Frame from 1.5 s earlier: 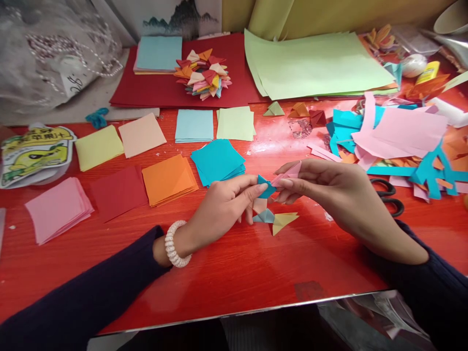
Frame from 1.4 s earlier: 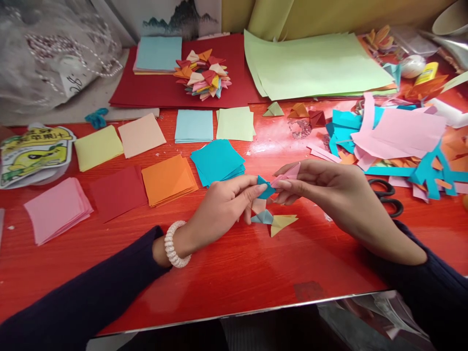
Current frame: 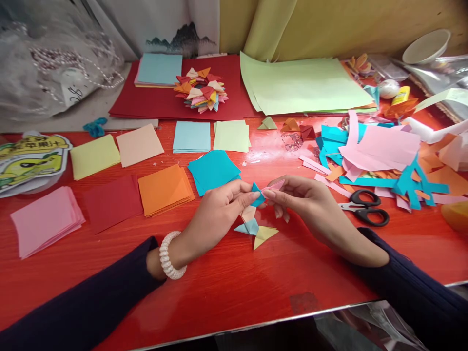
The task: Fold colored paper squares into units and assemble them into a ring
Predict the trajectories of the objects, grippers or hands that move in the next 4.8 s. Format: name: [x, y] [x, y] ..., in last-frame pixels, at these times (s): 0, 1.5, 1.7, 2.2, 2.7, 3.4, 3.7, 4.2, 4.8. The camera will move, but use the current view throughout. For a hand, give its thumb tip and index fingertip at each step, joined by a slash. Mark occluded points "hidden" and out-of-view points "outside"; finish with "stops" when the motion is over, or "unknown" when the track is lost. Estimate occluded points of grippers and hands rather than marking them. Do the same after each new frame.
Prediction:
chain of folded paper units: [249, 216] [246, 226] [241, 226] [254, 225] stops
pink folded paper unit: [273, 188] [267, 195] [263, 196] [257, 188] [249, 187] [252, 191] stops
light green folded paper unit: [268, 124] [273, 123] [268, 125] [293, 148] [285, 174] [282, 186] [283, 186] [283, 187] [281, 177]
left hand: [260, 192]/[257, 205] [270, 200]/[261, 202] [267, 197]/[258, 202] [261, 195]/[255, 187] [257, 187]/[252, 192] [255, 186]/[255, 193] [254, 186]/[254, 194] [254, 185]/[255, 196] [255, 184]/[257, 198]
right hand: [266, 193]/[269, 202] [276, 132]/[279, 134] [262, 127]/[268, 126] [288, 150]/[283, 155] [274, 179]/[269, 155] [271, 184]/[262, 174] [273, 185]/[266, 181] [275, 185]/[276, 185] [278, 181]/[272, 156]

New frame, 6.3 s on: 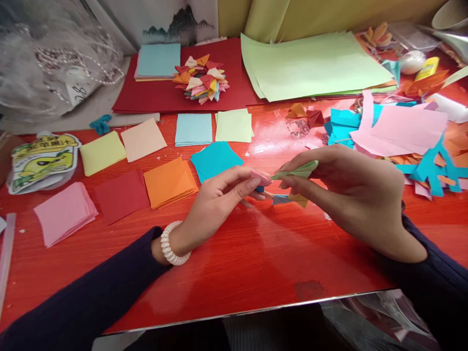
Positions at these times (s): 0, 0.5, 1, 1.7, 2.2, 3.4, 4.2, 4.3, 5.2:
chain of folded paper units: [277, 198] [278, 198] [276, 200] [275, 197] [275, 197] [276, 196] [273, 169] [274, 167] [265, 212]
pink folded paper unit: [262, 178] [262, 179] [261, 179] [261, 180] [263, 180] [261, 180] [260, 189] [260, 190] [261, 180]
light green folded paper unit: [298, 171] [298, 173] [296, 187] [297, 173] [299, 174] [299, 171] [301, 191] [303, 195] [305, 167]
left hand: [261, 179]/[270, 185] [261, 182]/[270, 185] [262, 181]/[269, 185] [262, 182]/[269, 185] [262, 185]/[272, 187] [262, 181]/[272, 184] [265, 192]/[279, 186] [265, 194]/[277, 187] [259, 184]/[267, 186]
right hand: [288, 186]/[286, 172] [288, 186]/[286, 175] [290, 191]/[287, 190] [288, 186]/[287, 175] [288, 188]/[289, 177] [286, 183]/[287, 176] [298, 191]/[286, 192] [299, 190]/[286, 192] [296, 178]/[297, 168]

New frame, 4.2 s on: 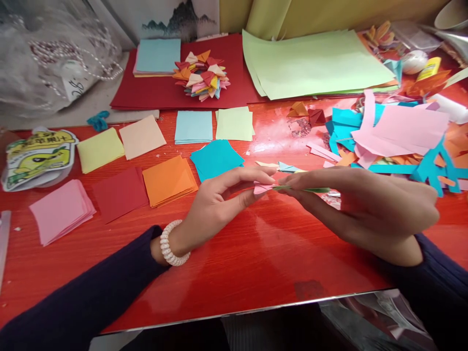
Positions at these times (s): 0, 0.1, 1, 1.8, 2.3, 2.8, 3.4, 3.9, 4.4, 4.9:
chain of folded paper units: [275, 168] [276, 166] [266, 211] [282, 181] [288, 167] [283, 175] [268, 212] [266, 210] [264, 213] [281, 210]
light green folded paper unit: [303, 190] [305, 194] [308, 166] [311, 205] [284, 219] [297, 210] [293, 171] [299, 166] [297, 183] [295, 201]
left hand: [267, 192]/[281, 185] [267, 193]/[279, 186] [260, 183]/[268, 185] [259, 184]/[276, 191] [256, 196]/[278, 190] [265, 196]/[277, 189] [267, 189]/[273, 186] [258, 181]/[267, 181] [259, 185]/[272, 189] [262, 190]/[274, 196]
right hand: [300, 190]/[288, 192] [302, 190]/[288, 191] [298, 177]/[300, 167] [295, 209]/[276, 210] [298, 225]/[275, 231] [293, 203]/[278, 206] [287, 182]/[286, 173] [290, 175]/[292, 163] [286, 201]/[293, 183] [286, 207]/[274, 208]

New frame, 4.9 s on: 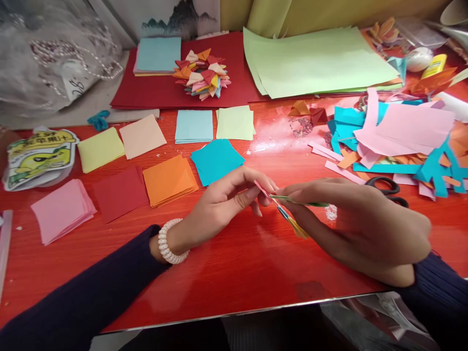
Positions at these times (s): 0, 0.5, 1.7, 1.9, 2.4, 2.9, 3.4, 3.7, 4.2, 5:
chain of folded paper units: [282, 211] hidden [256, 210] [255, 211] [253, 209] [254, 210] [270, 200] [268, 201] [265, 207] [256, 213]
pink folded paper unit: [262, 189] [262, 190] [259, 177] [258, 178] [256, 175] [256, 175] [254, 173] [254, 172] [252, 179] [243, 186]
light green folded paper unit: [296, 201] [287, 204] [279, 170] [276, 171] [272, 169] [272, 170] [265, 159] [266, 161] [260, 163] [253, 169]
orange folded paper unit: [300, 108] [300, 108] [300, 108] [300, 108] [300, 108] [300, 108] [300, 108] [300, 108] [322, 88] [300, 156]
left hand: [263, 190]/[275, 196] [262, 188]/[277, 191] [263, 176]/[264, 172] [262, 178]/[264, 173] [260, 174]/[262, 172] [259, 176]/[261, 182] [261, 176]/[254, 176] [260, 182]/[254, 175] [265, 184]/[257, 171] [256, 171]/[254, 169]
right hand: [287, 207]/[275, 208] [297, 212]/[277, 219] [277, 176]/[288, 189] [272, 176]/[285, 191] [271, 173]/[279, 187] [269, 176]/[274, 189] [307, 134]/[296, 148] [348, 102]/[338, 104] [315, 89]/[310, 91] [288, 162]/[286, 162]

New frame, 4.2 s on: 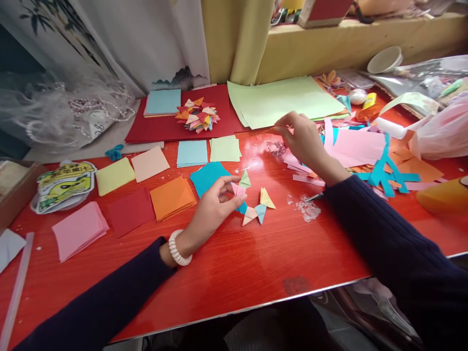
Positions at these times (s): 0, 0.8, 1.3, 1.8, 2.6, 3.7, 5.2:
chain of folded paper units: [251, 214] [243, 218] [253, 210] [244, 196] [246, 196] [247, 198] [253, 202]
light green folded paper unit: [244, 179] [238, 184] [241, 187] [245, 194] stops
orange folded paper unit: [276, 130] [256, 174] [275, 167] [260, 193] [256, 193] [254, 198] [273, 199]
left hand: [248, 195]/[243, 186] [240, 185]/[240, 184] [238, 189]/[241, 188] [241, 195]/[249, 193] [242, 195]/[251, 193] [242, 199]/[248, 190] [243, 201]/[249, 193]
right hand: [281, 124]/[278, 125] [259, 177]/[260, 177] [268, 177]/[263, 170] [273, 195]/[258, 189] [270, 200]/[258, 201] [273, 204]/[262, 208] [269, 203]/[264, 197]

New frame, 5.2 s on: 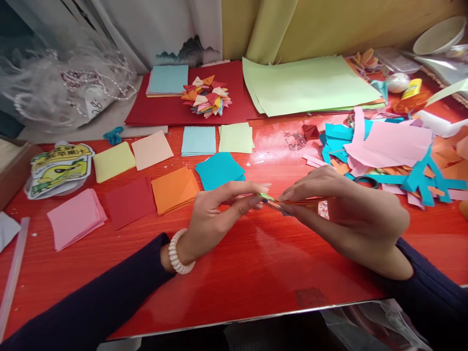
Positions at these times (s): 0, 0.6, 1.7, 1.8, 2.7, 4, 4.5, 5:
light green folded paper unit: [265, 197] [261, 205] stops
orange folded paper unit: [301, 205] [304, 205] [300, 206] [300, 205] [295, 208] [278, 206] [276, 205] [289, 205]
left hand: [260, 202]/[268, 194] [262, 210]/[265, 205] [257, 208]/[266, 208] [256, 208]/[267, 207] stops
right hand: [291, 208]/[291, 202] [288, 205]/[281, 206] [290, 208]/[279, 203] [289, 207]/[279, 200] [286, 208]/[274, 202] [291, 207]/[273, 206] stops

